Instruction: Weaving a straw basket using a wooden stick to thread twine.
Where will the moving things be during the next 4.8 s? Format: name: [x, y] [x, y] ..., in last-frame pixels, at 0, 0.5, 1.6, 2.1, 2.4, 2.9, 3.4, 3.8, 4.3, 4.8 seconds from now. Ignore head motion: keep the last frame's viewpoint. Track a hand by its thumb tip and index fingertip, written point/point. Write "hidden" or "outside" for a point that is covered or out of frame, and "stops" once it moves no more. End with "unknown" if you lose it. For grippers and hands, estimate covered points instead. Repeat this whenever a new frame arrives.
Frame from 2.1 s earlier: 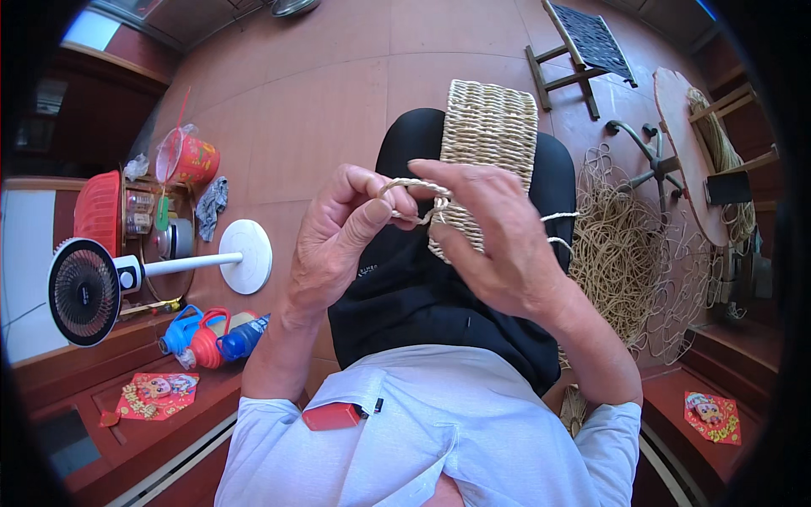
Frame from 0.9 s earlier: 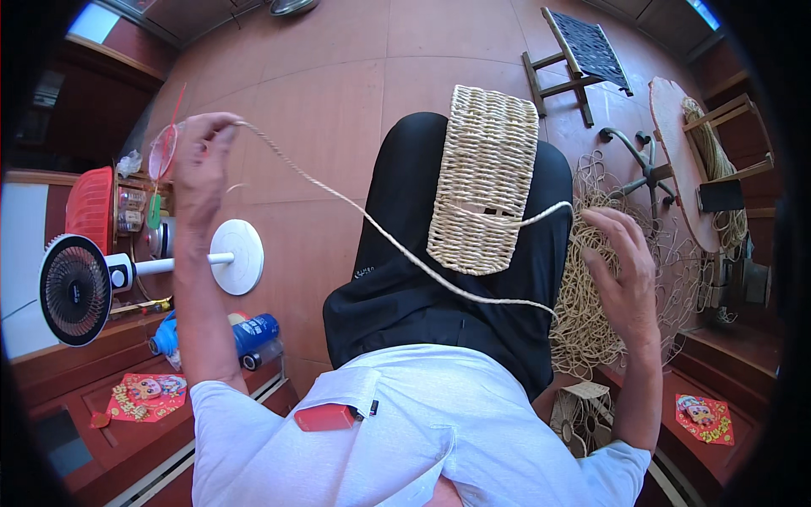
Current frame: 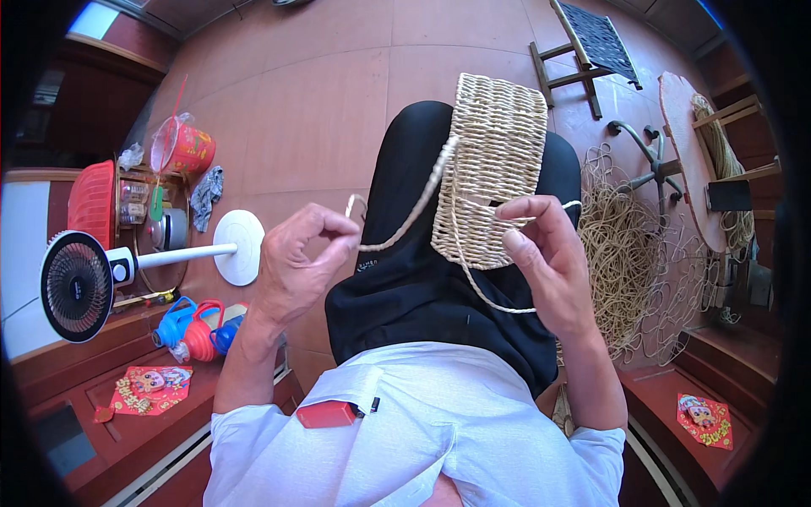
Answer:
woven straw basket: [492, 169] [492, 169] [497, 166] [496, 168] [497, 169] [494, 169] [497, 166] [499, 160] stops
long strand of straw twine: [444, 162] [449, 168] [426, 301] [452, 314] [470, 319] [467, 320] stops
left hand: [349, 237]/[351, 231] [427, 291]/[458, 282] [436, 201]/[432, 184] [448, 198]/[450, 191] [457, 201]/[460, 195] [463, 201]/[465, 197] [476, 203]/[482, 197] [485, 208]/[489, 200] [506, 220]/[510, 207] [506, 216]/[518, 209]
right hand: [512, 226]/[508, 211] [481, 215]/[463, 243] [479, 261]/[488, 230] [503, 248]/[514, 243] [523, 221]/[538, 181] [499, 215]/[491, 170] [500, 215]/[497, 168] [511, 225]/[495, 166] [515, 233]/[499, 170] [521, 234]/[513, 171]

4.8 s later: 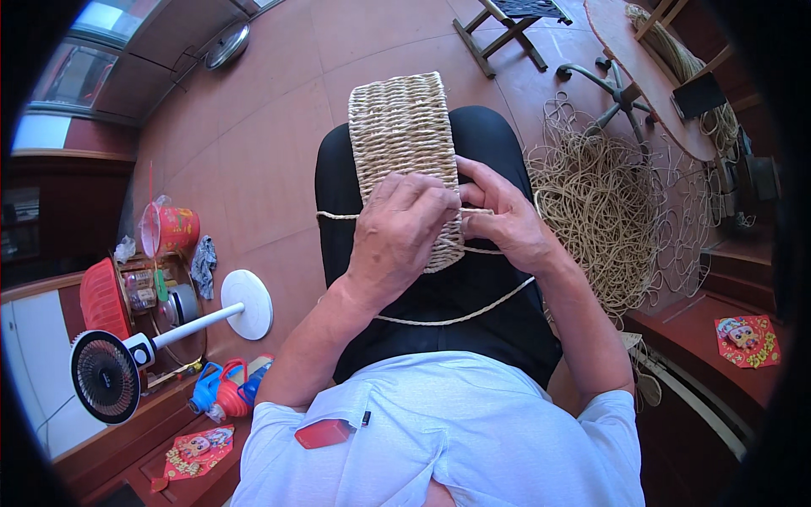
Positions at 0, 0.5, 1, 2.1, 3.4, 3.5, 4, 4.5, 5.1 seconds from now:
long strand of straw twine: [444, 322] [444, 323] [445, 321] [454, 318] [493, 227] [476, 231] [593, 197] [388, 311] [591, 202]
left hand: [442, 212]/[450, 200] [417, 219]/[422, 205] [428, 213]/[427, 212] [428, 210]/[434, 202] [329, 178]/[343, 177] [349, 190]/[365, 180] [277, 196]/[333, 193] [290, 177]/[337, 182] [285, 192]/[327, 190]
right hand: [465, 224]/[442, 162] [454, 201]/[459, 159] [459, 206]/[454, 158] [468, 208]/[449, 158] [582, 193]/[580, 159] [507, 203]/[498, 162] [707, 211]/[713, 205] [500, 202]/[491, 169] [703, 216]/[714, 210]

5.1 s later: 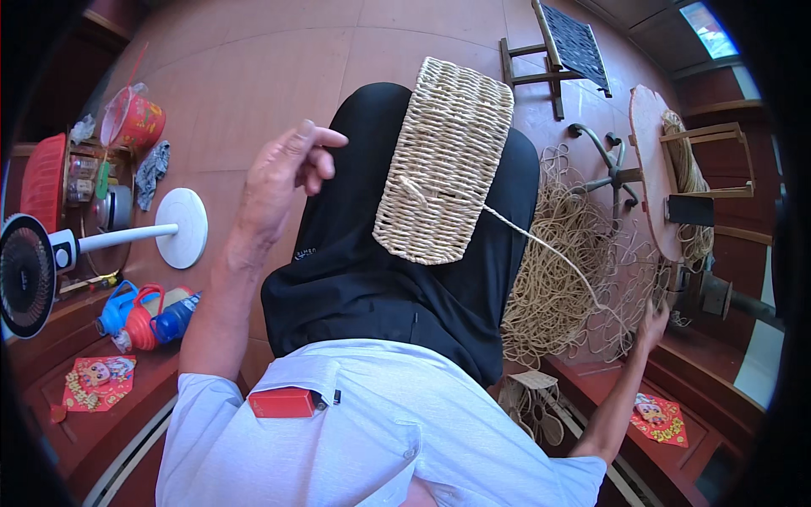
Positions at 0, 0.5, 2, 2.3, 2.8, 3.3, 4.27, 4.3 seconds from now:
long strand of straw twine: [551, 248] [499, 213] [478, 211] [508, 242] [475, 199] [424, 283] [464, 290] [470, 293]
left hand: [304, 121]/[343, 139] [360, 156]/[376, 155] [437, 212]/[448, 199] [498, 245]/[500, 228] [294, 94]/[287, 149] [100, 149]/[106, 156] [448, 287]/[476, 223] [469, 294]/[496, 239]
right hand: [649, 301]/[660, 300] [527, 214]/[537, 205] [496, 210]/[511, 214] [535, 242]/[549, 246] [653, 288]/[640, 291] [652, 325]/[638, 328] [597, 284]/[609, 284] [593, 287]/[605, 289]

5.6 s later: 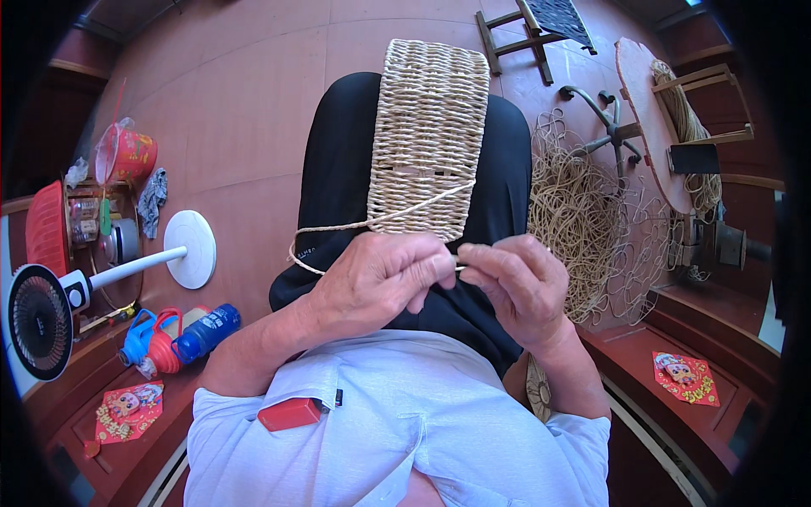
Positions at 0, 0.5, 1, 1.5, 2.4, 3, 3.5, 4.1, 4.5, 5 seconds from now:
long strand of straw twine: [323, 228] [322, 229] [445, 268] [447, 267] [445, 269] [442, 270] [436, 269] stops
left hand: [448, 264]/[443, 283] [455, 275]/[444, 268] [426, 206]/[444, 176] [419, 220]/[450, 182] [419, 219]/[442, 188] [409, 208]/[423, 187] [410, 207]/[422, 188] [407, 205]/[421, 185] [408, 191]/[417, 174] [429, 185]/[431, 173]
right hand: [460, 274]/[468, 250] [481, 258]/[488, 264] [502, 188]/[518, 203] [483, 185]/[501, 195] [467, 175]/[483, 155] [464, 174]/[478, 140] [484, 185]/[496, 163] [458, 175]/[457, 141] [456, 175]/[446, 146] [457, 176]/[442, 148]

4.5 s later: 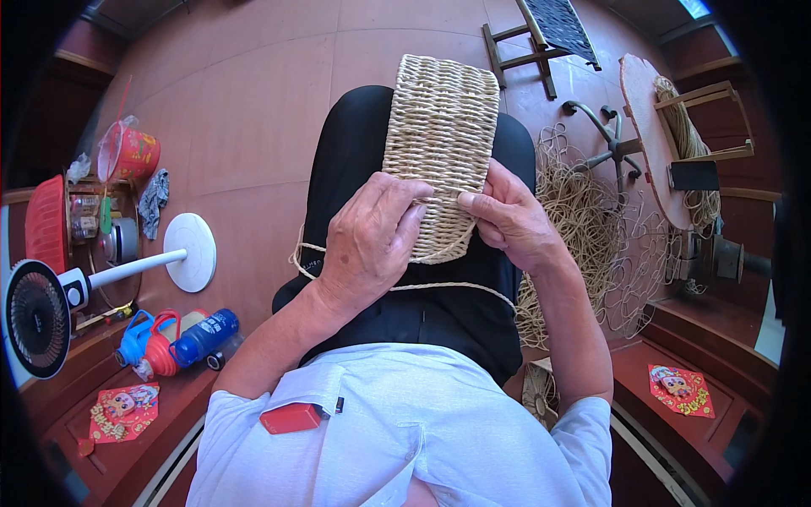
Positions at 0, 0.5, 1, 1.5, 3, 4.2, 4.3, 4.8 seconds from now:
long strand of straw twine: [437, 285] [439, 285] [439, 285] [418, 290] [414, 290] [411, 290] stops
left hand: [415, 207]/[424, 191] [436, 201]/[439, 190] [435, 201]/[433, 195] [400, 217]/[400, 213] [366, 204]/[373, 189] [391, 195]/[387, 143] [393, 196]/[395, 138] [400, 200]/[409, 138]
right hand: [463, 192]/[453, 163] [464, 194]/[449, 164] [462, 199]/[451, 161] [429, 230]/[422, 173] [481, 209]/[485, 200] [451, 197]/[455, 190] stops

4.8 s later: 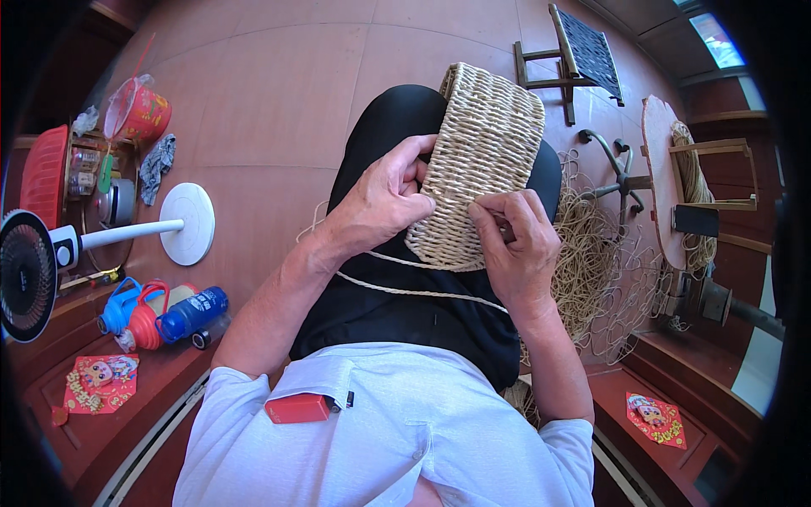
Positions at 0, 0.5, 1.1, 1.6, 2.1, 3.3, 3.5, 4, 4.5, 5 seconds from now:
woven straw basket: [479, 166] [482, 157] [488, 145] [478, 166] stops
long strand of straw twine: [426, 294] [418, 293] [419, 294] [365, 292] [411, 266] [368, 251] [463, 309] [365, 172] [401, 186] [349, 176]
left hand: [434, 204]/[447, 144] [434, 207]/[447, 145] [432, 206]/[442, 155] [165, 147]/[171, 140] [385, 183]/[389, 151] [163, 142]/[165, 137] [148, 145]/[149, 143] [251, 133]/[252, 126] [355, 163]/[354, 130] [272, 139]/[267, 128]
right hand: [478, 209]/[486, 207] [454, 205]/[457, 193] [437, 204]/[451, 199] [588, 210]/[584, 210] [515, 242]/[519, 216] [498, 217]/[508, 201] stops

